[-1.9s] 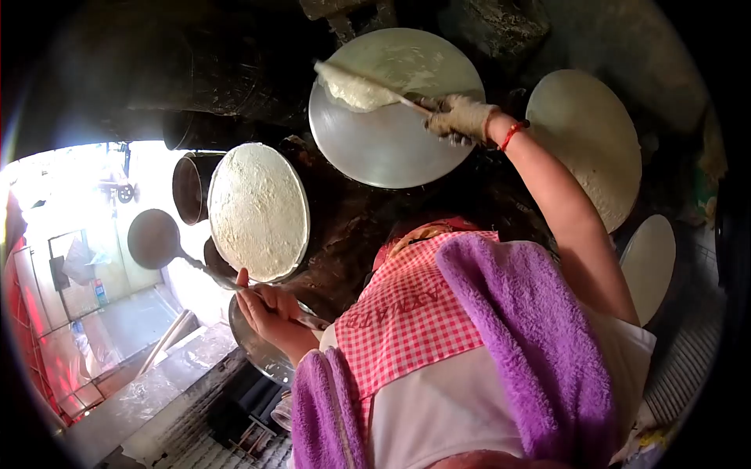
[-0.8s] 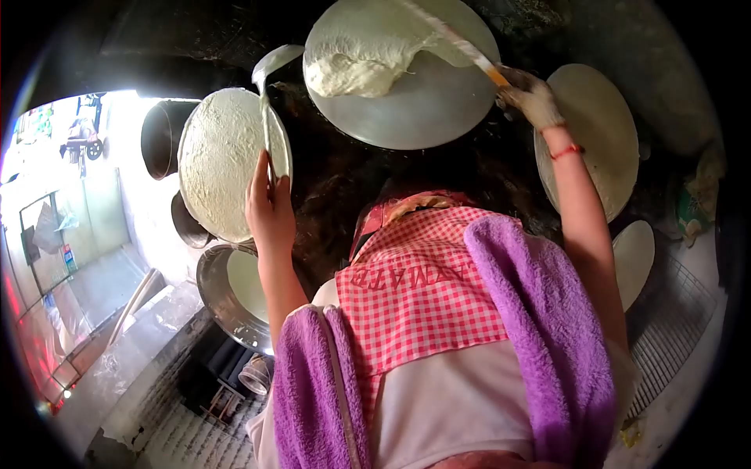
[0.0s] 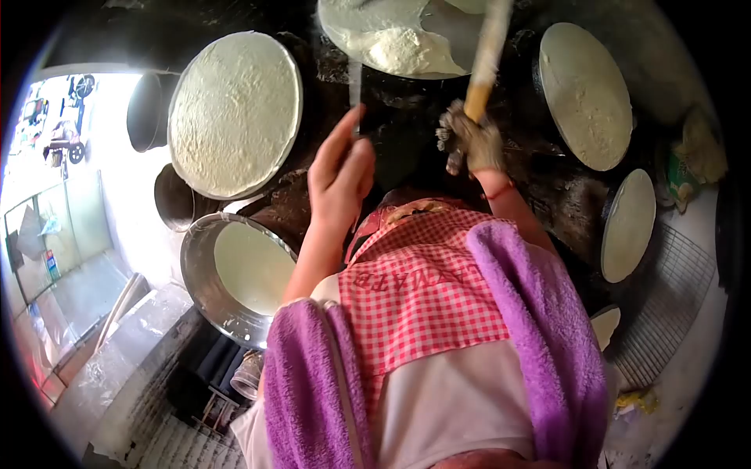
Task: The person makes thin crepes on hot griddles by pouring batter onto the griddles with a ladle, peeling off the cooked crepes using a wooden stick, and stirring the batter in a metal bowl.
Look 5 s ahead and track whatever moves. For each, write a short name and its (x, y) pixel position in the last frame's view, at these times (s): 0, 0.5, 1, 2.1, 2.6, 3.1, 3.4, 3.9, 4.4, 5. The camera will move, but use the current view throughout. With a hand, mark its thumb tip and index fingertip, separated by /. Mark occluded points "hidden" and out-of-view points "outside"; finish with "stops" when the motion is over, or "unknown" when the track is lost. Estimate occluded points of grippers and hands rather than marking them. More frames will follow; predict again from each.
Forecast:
metal ladle: (356, 80) (203, 215) (189, 180) (373, 8) (428, 73) (365, 51) (229, 152) (217, 331) (225, 336) (223, 336)
flat wooden stick: (489, 53) (420, 57) (424, 73) (495, 5) (473, 39) (479, 33) (464, 33) (278, 122) (178, 187) (140, 102)
thin pale crepe: (233, 114) (233, 114) (233, 114) (233, 114) (233, 114) (233, 114) (233, 114) (233, 114) (209, 119) (192, 108)
left hand: (365, 144)/(357, 113) (237, 237)/(240, 216) (229, 216)/(236, 191) (406, 73)/(395, 57) (442, 90)/(445, 86) (357, 113)/(386, 79) (240, 250)/(259, 194) (230, 350)/(229, 334) (241, 360)/(236, 342) (242, 363)/(236, 342)
right hand: (461, 111)/(453, 107) (436, 124)/(432, 128) (460, 117)/(471, 114) (493, 56)/(488, 42) (488, 91)/(480, 87) (484, 80)/(478, 69) (474, 104)/(471, 88) (343, 181)/(336, 171) (224, 190)/(217, 176) (153, 126)/(155, 115)

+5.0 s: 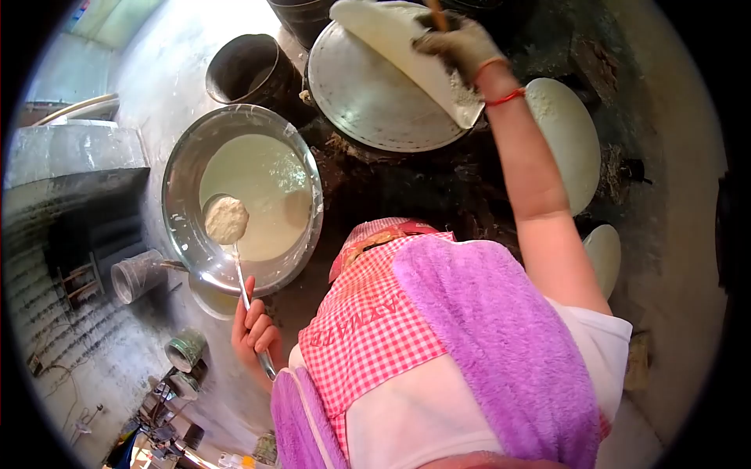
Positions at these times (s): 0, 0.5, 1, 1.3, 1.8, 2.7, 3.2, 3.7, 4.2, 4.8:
metal ladle: (238, 260) (280, 232) (384, 380) outside hidden hidden hidden hidden hidden hidden
flat wooden stick: (435, 12) (679, 152) hidden hidden hidden hidden hidden hidden hidden hidden
thin pale crepe: (411, 53) (574, 83) (558, 462) outside outside hidden hidden hidden hidden hidden
left hand: (239, 305)/(251, 279) (259, 288)/(285, 262) (313, 386)/(346, 384) outside unknown
right hand: (421, 38)/(419, 30) (649, 138)/(647, 123) outside unknown

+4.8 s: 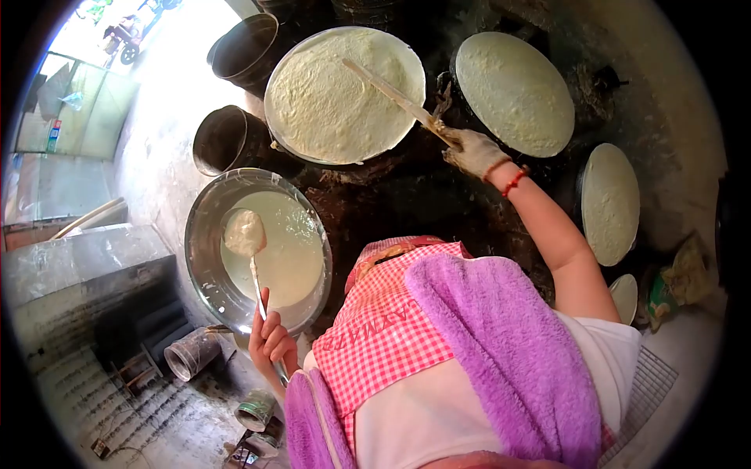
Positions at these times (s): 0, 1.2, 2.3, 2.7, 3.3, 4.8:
metal ladle: (255, 274) (246, 291) (512, 398) (537, 438) (580, 443) (603, 388)
flat wooden stick: (399, 100) (451, 43) outside outside outside (553, 449)
thin pale crepe: (343, 96) (338, 94) (526, 464) outside outside outside
thin golden crepe: (544, 387) (544, 387) (544, 387) (544, 387) (544, 387) (535, 407)
left hand: (256, 317)/(266, 291) (243, 326)/(256, 304) (494, 403)/(502, 404) (533, 444)/(530, 442) (578, 456)/(572, 449) (607, 387)/(598, 394)
right hand: (448, 152)/(444, 130) (401, 83)/(412, 95) outside outside outside (542, 447)/(544, 447)

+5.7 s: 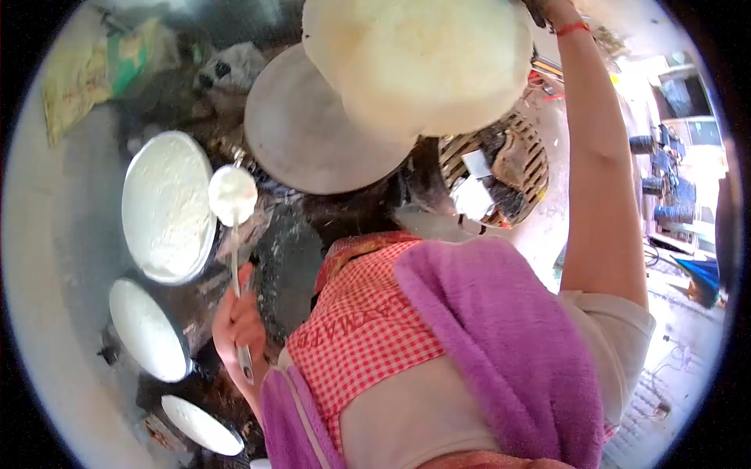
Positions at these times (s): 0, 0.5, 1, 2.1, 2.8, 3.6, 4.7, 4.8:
metal ladle: (235, 249) (282, 155) (368, 76) (283, 35) (158, 256) (192, 327) (173, 327) (174, 322)
flat wooden stick: outside outside (448, 35) (404, 108) (400, 87) (377, 62) (327, 106) (372, 69)
thin golden crepe: (417, 59) (466, 13) (451, 31) stops
left hand: (228, 292)/(248, 269) (271, 228)/(291, 197) (356, 103)/(371, 100) (256, 97)/(258, 68) (204, 272)/(196, 259) (246, 325)/(230, 312) (220, 322)/(205, 311) (220, 315)/(204, 306)
right hand: outside (500, 10)/outside (479, 71)/(478, 54) (413, 178)/(418, 160) (402, 146)/(406, 133) (403, 113)/(397, 105) (401, 111)/(387, 101) (407, 90)/(395, 79)

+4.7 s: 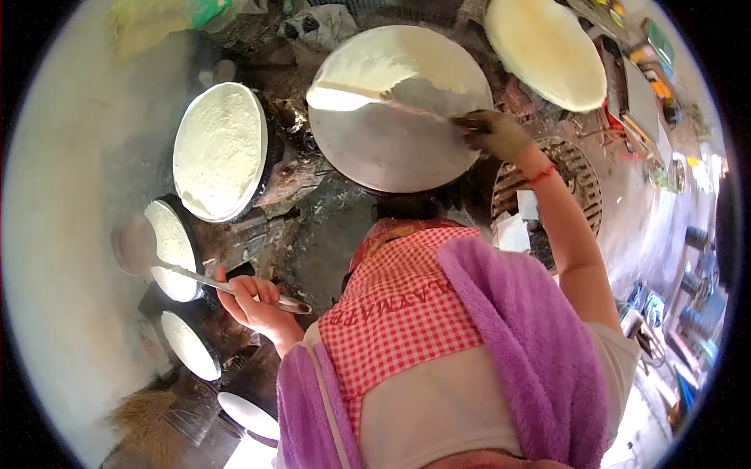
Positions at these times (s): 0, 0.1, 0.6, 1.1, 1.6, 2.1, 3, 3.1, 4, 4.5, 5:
metal ladle: (188, 274) (190, 270) (220, 184) (306, 180) (369, 215) (214, 290) (237, 298) (253, 297) (229, 300) (242, 291) (353, 224)
flat wooden stick: (393, 103) (451, 76) (359, 90) (384, 135) (455, 194) (357, 190) (477, 110) (469, 98) (479, 120) (426, 128) (423, 149)
left hand: (230, 282)/(221, 267) (231, 276)/(222, 263) (251, 228)/(246, 214) (317, 237)/(301, 212) (345, 265)/(344, 238) (240, 311)/(240, 297) (262, 313)/(264, 296) (277, 311)/(278, 294) (258, 315)/(258, 298) (268, 309)/(265, 293) (359, 241)/(368, 229)
right hand: (466, 131)/(455, 116) (481, 110)/(472, 94) (441, 119)/(435, 107) (450, 163)/(445, 145) (454, 262)/(461, 249) (361, 225)/(357, 222) (505, 177)/(507, 172) (505, 154)/(505, 151) (469, 195)/(471, 174) (455, 176)/(458, 159) (468, 193)/(460, 170)

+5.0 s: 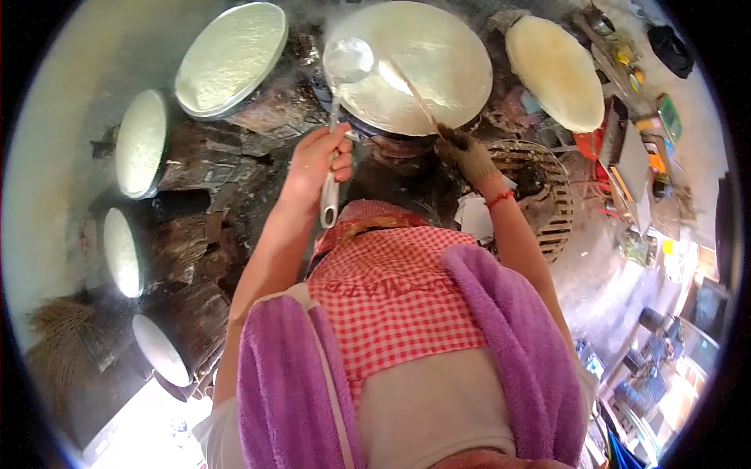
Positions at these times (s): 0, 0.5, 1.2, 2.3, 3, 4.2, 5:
metal ladle: (336, 115) (378, 135) (198, 339) (276, 393) outside (251, 454) (129, 351)
flat wooden stick: (418, 98) (388, 112) (288, 212) (251, 388) (201, 468) (239, 402) (131, 325)
left hand: (336, 129)/(347, 128) (387, 132)/(394, 135) (218, 361)/(216, 344) (277, 392)/(281, 389) outside (262, 460)/(247, 455) (131, 350)/(132, 342)
right hand: (448, 149)/(446, 129) (414, 164)/(409, 148) (347, 241)/(336, 223) (247, 385)/(246, 378) (187, 439)/(191, 443) (213, 379)/(225, 376) (142, 314)/(143, 312)

